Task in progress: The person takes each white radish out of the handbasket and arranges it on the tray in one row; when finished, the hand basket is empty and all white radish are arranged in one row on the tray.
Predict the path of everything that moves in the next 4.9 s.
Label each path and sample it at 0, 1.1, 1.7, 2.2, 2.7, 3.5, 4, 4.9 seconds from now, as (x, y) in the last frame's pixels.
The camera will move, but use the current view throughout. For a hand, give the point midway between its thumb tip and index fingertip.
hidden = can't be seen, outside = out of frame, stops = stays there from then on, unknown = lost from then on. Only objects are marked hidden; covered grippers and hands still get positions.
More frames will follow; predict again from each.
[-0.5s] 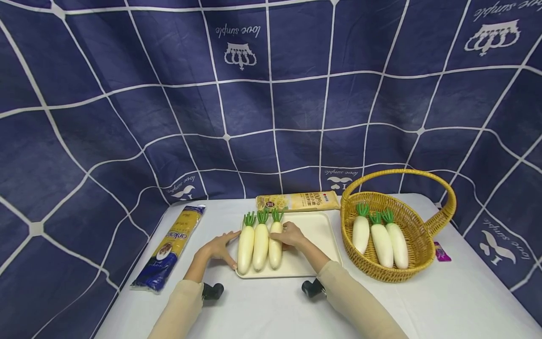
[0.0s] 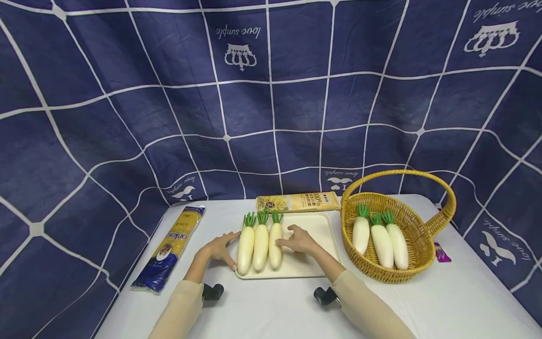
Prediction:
right hand: (280, 237) (333, 243) (370, 226) (384, 223) (385, 233) (392, 227) unknown

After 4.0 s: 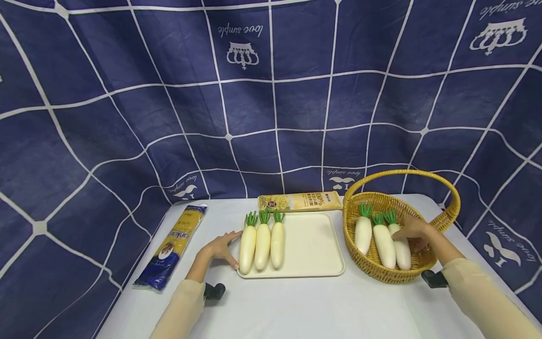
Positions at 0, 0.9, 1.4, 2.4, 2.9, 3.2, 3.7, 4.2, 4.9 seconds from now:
white radish with green top: (401, 246) (401, 246) (402, 245) (401, 236) (401, 233) (394, 241) (388, 250) (378, 261) (349, 266)

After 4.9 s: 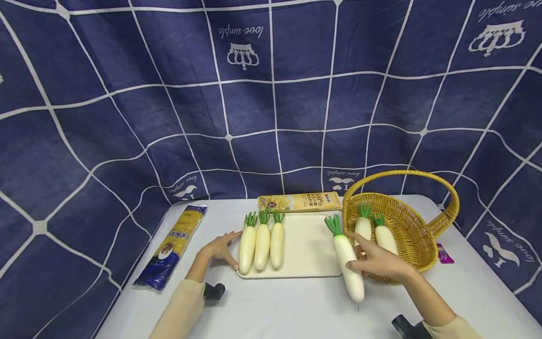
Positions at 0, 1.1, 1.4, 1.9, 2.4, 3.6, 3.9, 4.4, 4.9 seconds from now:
white radish with green top: (349, 266) (310, 244) (303, 242) (297, 242) (293, 241) stops
right hand: (344, 250) (310, 235) (303, 235) (296, 234) (292, 235) (294, 236) (304, 234) (347, 228) (386, 226)

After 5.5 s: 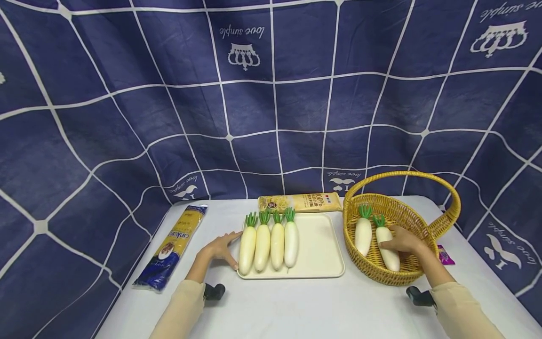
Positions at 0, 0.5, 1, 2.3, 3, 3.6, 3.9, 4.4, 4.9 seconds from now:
white radish with green top: (388, 248) (389, 245) (391, 238) (366, 279) (330, 265) (311, 244) (308, 241) stops
right hand: (387, 239) (389, 236) (392, 229) (362, 264) (326, 251) (309, 235) (306, 232) stops

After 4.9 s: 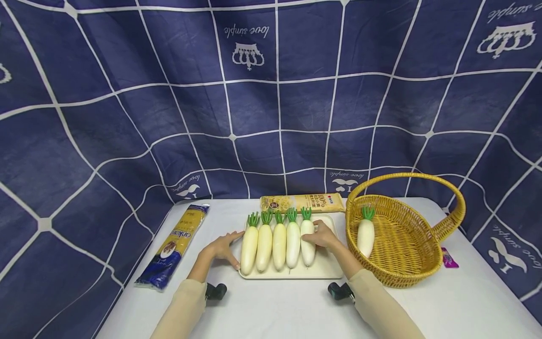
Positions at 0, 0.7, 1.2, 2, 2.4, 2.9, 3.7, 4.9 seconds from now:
right hand: (306, 233) (310, 233) (323, 229) (369, 222) (371, 225) (373, 219) (364, 236) (367, 227)

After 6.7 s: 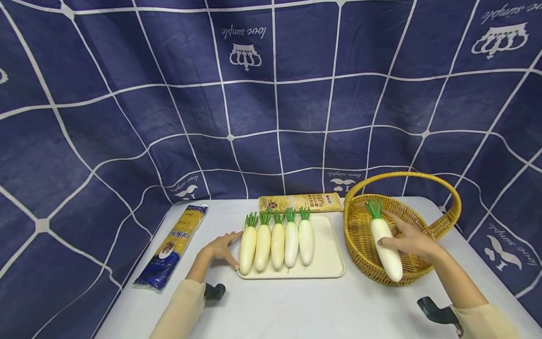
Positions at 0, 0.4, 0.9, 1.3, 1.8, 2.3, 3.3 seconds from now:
white radish with green top: (386, 249) (385, 259) (379, 273) (364, 279) (337, 267) (322, 249) (322, 242)
right hand: (382, 229) (379, 239) (372, 250) (354, 255) (329, 249) (320, 235) (323, 231)

